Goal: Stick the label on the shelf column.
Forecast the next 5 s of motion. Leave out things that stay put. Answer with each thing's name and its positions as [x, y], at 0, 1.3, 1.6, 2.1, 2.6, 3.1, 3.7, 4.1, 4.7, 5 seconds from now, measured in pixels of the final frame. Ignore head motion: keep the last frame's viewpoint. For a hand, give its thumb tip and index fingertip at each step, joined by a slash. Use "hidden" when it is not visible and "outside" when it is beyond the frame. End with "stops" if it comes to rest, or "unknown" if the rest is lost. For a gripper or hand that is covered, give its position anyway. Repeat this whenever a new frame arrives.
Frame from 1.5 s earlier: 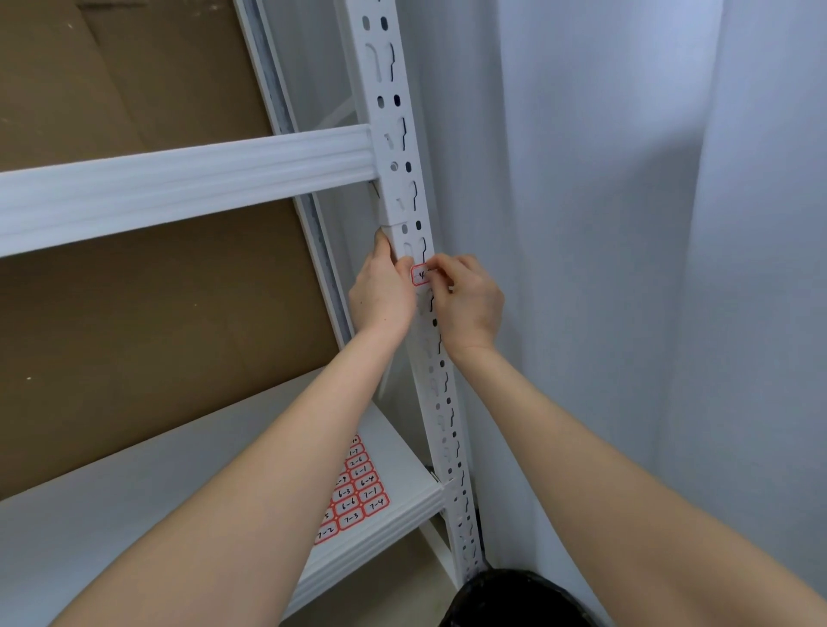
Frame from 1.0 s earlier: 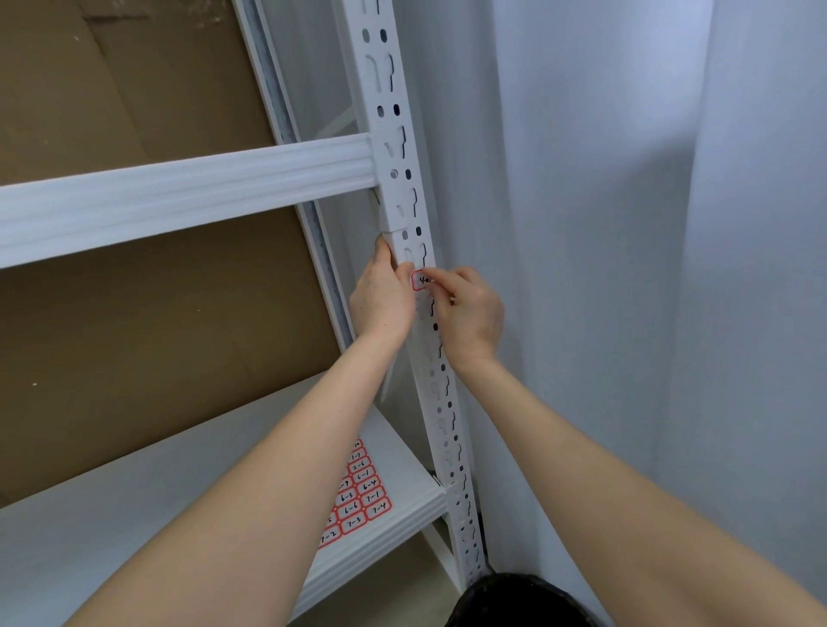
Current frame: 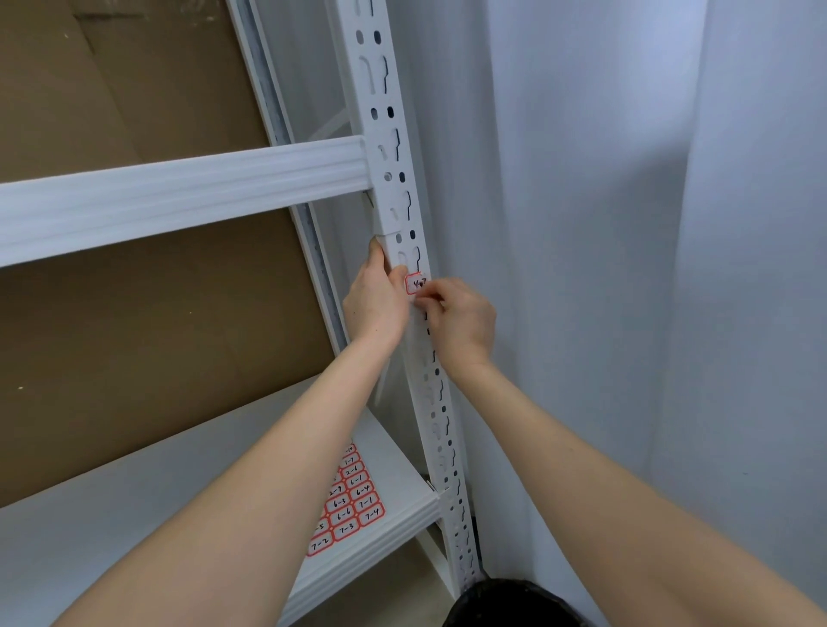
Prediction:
right hand: [422, 295]/[417, 295] [434, 282]/[428, 282] [430, 282]/[423, 276] [430, 284]/[425, 277] [434, 283]/[424, 279] [430, 287]/[425, 278] [430, 289]/[426, 282] [431, 284]/[424, 285] [430, 297]/[422, 290] [435, 293]/[426, 286]

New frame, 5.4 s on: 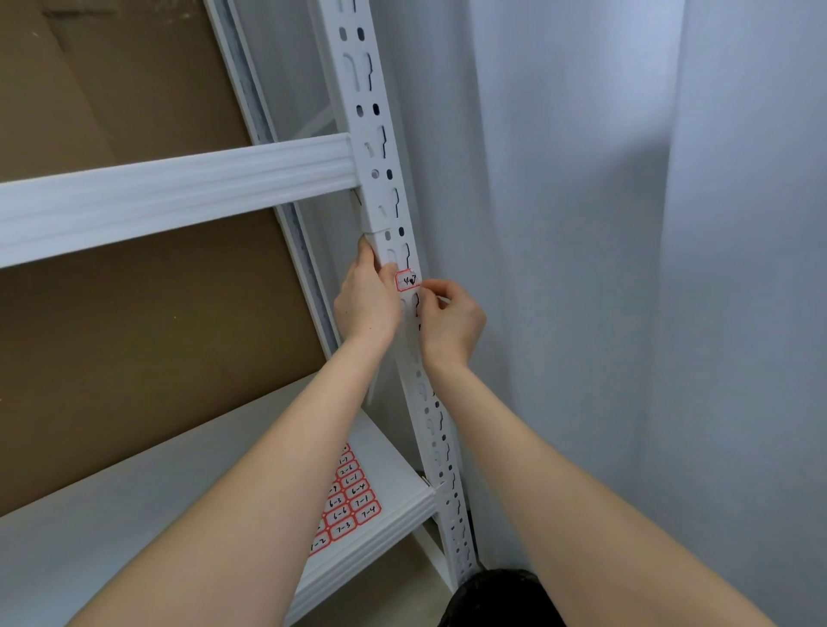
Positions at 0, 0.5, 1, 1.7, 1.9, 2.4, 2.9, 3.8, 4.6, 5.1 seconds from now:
right hand: [426, 293]/[416, 286] [422, 295]/[412, 288] [422, 292]/[413, 289] [414, 276]/[421, 288] [418, 274]/[419, 284] [413, 273]/[410, 275] [420, 265]/[417, 271] [421, 267]/[418, 273] [423, 292]/[420, 296] [413, 274]/[410, 278]

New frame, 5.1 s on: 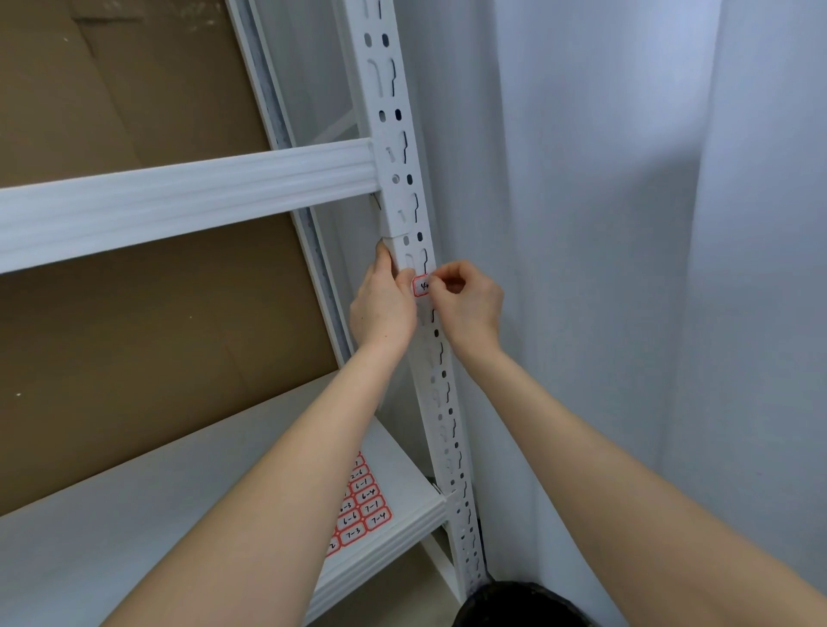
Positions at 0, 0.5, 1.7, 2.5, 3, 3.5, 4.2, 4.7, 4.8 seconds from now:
right hand: [430, 279]/[428, 283] [439, 283]/[432, 276] [434, 288]/[424, 278] [430, 284]/[420, 279] [428, 284]/[419, 282] [434, 291]/[425, 283] [430, 277]/[425, 286] [448, 287]/[440, 285] [444, 287]/[436, 281]

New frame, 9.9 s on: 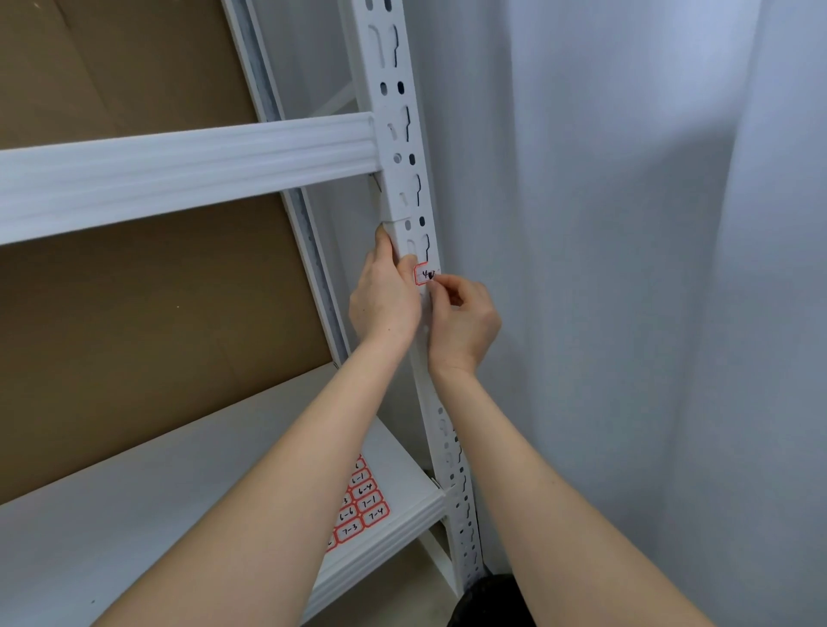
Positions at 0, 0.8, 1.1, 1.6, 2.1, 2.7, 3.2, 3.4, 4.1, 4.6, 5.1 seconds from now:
right hand: [435, 285]/[432, 279] [437, 287]/[430, 280] [433, 294]/[433, 281] [435, 286]/[431, 279] [436, 277]/[434, 281] [440, 275]/[434, 285] [438, 277]/[435, 277] [441, 274]/[437, 277] [455, 286]/[445, 287] [437, 288]/[433, 278] [441, 287]/[433, 281]

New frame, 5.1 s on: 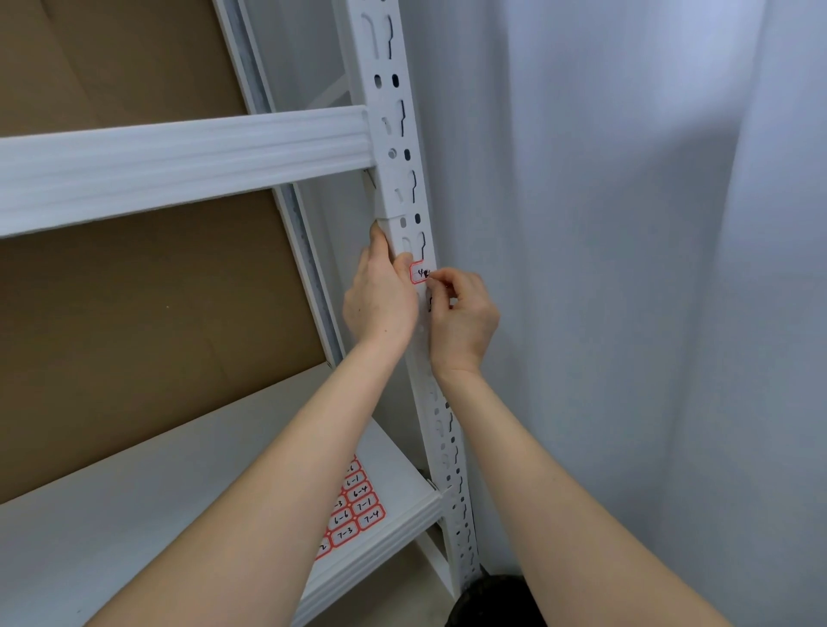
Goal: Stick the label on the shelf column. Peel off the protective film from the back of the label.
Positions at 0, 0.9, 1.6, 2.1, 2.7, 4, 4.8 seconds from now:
tiny scrap of label film: hidden [423, 285] [432, 277] [428, 279] [435, 278] [494, 525] hidden
left hand: [395, 248]/[378, 226] [394, 249]/[378, 228] [395, 249]/[381, 229] [394, 248]/[378, 227] [394, 248]/[380, 230] [475, 519]/[486, 515] [492, 565]/[498, 565]
right hand: [436, 285]/[429, 279] [428, 293]/[424, 288] [436, 286]/[430, 280] [433, 285]/[426, 279] [436, 282]/[431, 284] [507, 541]/[500, 541] [528, 570]/[520, 566]

